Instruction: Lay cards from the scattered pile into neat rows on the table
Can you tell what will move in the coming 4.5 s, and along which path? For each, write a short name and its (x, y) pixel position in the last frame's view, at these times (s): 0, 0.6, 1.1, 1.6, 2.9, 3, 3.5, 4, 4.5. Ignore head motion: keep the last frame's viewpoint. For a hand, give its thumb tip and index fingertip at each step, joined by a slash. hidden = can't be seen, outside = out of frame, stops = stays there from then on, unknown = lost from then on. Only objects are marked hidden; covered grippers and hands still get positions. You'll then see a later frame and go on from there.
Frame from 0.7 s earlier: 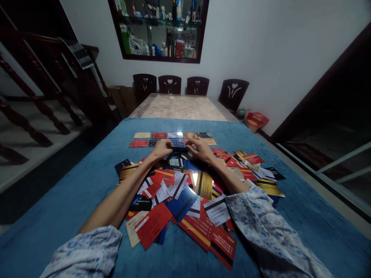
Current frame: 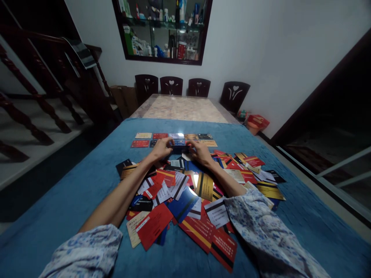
blue card with white lettering: (180, 149) (180, 147) (180, 147) (178, 146) stops
right hand: (191, 149)/(185, 145) (190, 150)/(184, 141) (187, 153)/(185, 140) (185, 154)/(183, 144) (182, 148)/(181, 143) stops

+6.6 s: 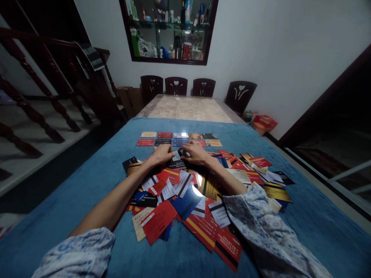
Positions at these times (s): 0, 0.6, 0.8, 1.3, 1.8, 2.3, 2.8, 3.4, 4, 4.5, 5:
silver-grey card: (176, 157) (174, 157) (174, 156) (174, 158) (175, 155) (177, 152) (177, 148) (178, 146) (177, 149) (174, 152) (174, 152)
left hand: (173, 154)/(171, 154) (170, 154)/(166, 156) (169, 156)/(172, 152) (166, 159)/(175, 154) (168, 156)/(172, 156) (168, 151)/(172, 153) (169, 148)/(174, 148) (167, 148)/(172, 150) (172, 146)/(173, 147) (164, 152)/(171, 148) (166, 155)/(172, 146)
right hand: (181, 158)/(179, 151) (180, 158)/(175, 154) (181, 157)/(175, 154) (181, 160)/(175, 154) (180, 160)/(177, 154) (184, 151)/(182, 152) (185, 152)/(182, 151) (183, 145)/(181, 144) (179, 146)/(177, 146) (183, 151)/(178, 146) (183, 153)/(178, 145)

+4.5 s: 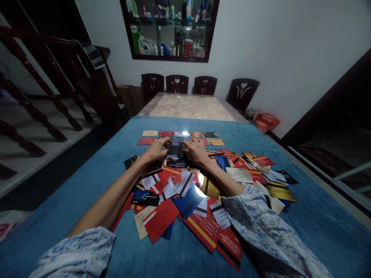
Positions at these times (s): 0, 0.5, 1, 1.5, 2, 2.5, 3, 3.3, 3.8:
silver-grey card: (176, 151) (175, 151) (176, 147) (178, 146) (179, 146) (181, 137) (183, 131) stops
left hand: (165, 150)/(172, 146) (167, 153)/(173, 145) (169, 153)/(173, 143) (174, 153)/(175, 144) (174, 152)/(175, 144) (176, 146)/(176, 137) (178, 137)/(178, 132) (178, 136)/(178, 133) (178, 137)/(177, 135)
right hand: (184, 150)/(180, 145) (184, 152)/(179, 144) (182, 152)/(180, 141) (180, 150)/(182, 143) (184, 152)/(184, 146) (188, 144)/(188, 141) (189, 136)/(188, 133) stops

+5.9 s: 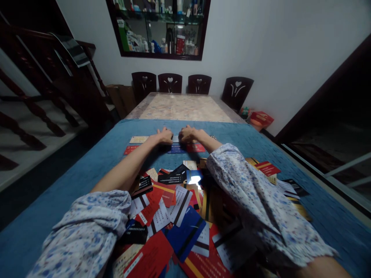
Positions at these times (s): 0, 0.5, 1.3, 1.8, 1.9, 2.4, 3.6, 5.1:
glossy black card: (250, 194) (250, 194) (250, 194) (250, 194) (250, 194) (250, 194) (250, 188) (240, 174)
left hand: (169, 144)/(171, 143) (169, 141)/(170, 140) (185, 150)/(188, 148) (205, 163)/(210, 159) (210, 167)/(215, 163) (232, 187)/(236, 184) (233, 186)/(228, 188) (218, 173)/(228, 163)
right hand: (184, 141)/(182, 140) (189, 139)/(183, 136) (211, 149)/(208, 152) (227, 162)/(223, 163) (230, 164)/(226, 164) (244, 176)/(241, 178) (247, 189)/(240, 182) (244, 177)/(235, 163)

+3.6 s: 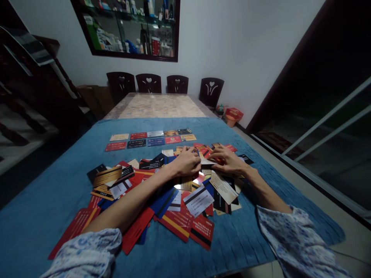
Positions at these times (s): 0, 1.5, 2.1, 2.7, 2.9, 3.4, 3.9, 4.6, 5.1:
glossy black card: (207, 161) (201, 153) (201, 153) (199, 150) (197, 147) (191, 138) (188, 130) (185, 130) (185, 130)
left hand: (200, 164)/(197, 167) (190, 157)/(197, 149) (192, 159)/(196, 151) (192, 157)/(194, 147) (190, 153)/(192, 146) (185, 144)/(187, 138) (183, 135)/(183, 132) (180, 134)/(181, 132) (179, 134)/(180, 134)
right hand: (211, 166)/(206, 162) (209, 157)/(202, 148) (207, 159)/(201, 147) (205, 156)/(201, 146) (204, 152)/(200, 143) (198, 144)/(194, 135) (194, 135)/(191, 129) (191, 133)/(188, 128) (191, 134)/(188, 131)

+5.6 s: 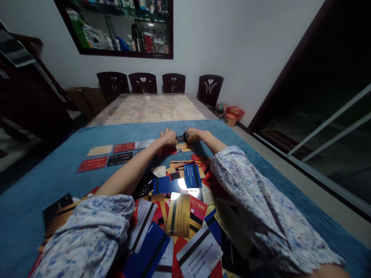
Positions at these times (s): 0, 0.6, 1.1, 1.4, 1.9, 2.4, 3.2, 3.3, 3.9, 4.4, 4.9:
blue card with black stripe: (192, 176) (192, 176) (192, 176) (192, 176) (193, 174) (196, 169) (198, 170) (198, 170) (195, 165) (193, 163) (192, 163)
left hand: (174, 144)/(175, 143) (172, 142)/(176, 141) (173, 151)/(177, 147) (176, 163)/(181, 158) (184, 180)/(189, 177) (198, 180)/(193, 176) (197, 179)/(193, 180) (196, 178)/(193, 180) (186, 168)/(189, 171) (181, 170)/(189, 158) (181, 171)/(187, 159)
right hand: (189, 141)/(184, 138) (190, 139)/(183, 135) (193, 146)/(186, 145) (194, 155)/(188, 154) (204, 173)/(189, 170) (207, 170)/(197, 166) (204, 174)/(197, 169) (204, 174)/(197, 169) (204, 165)/(196, 162) (203, 165)/(195, 158) (202, 169)/(194, 157)

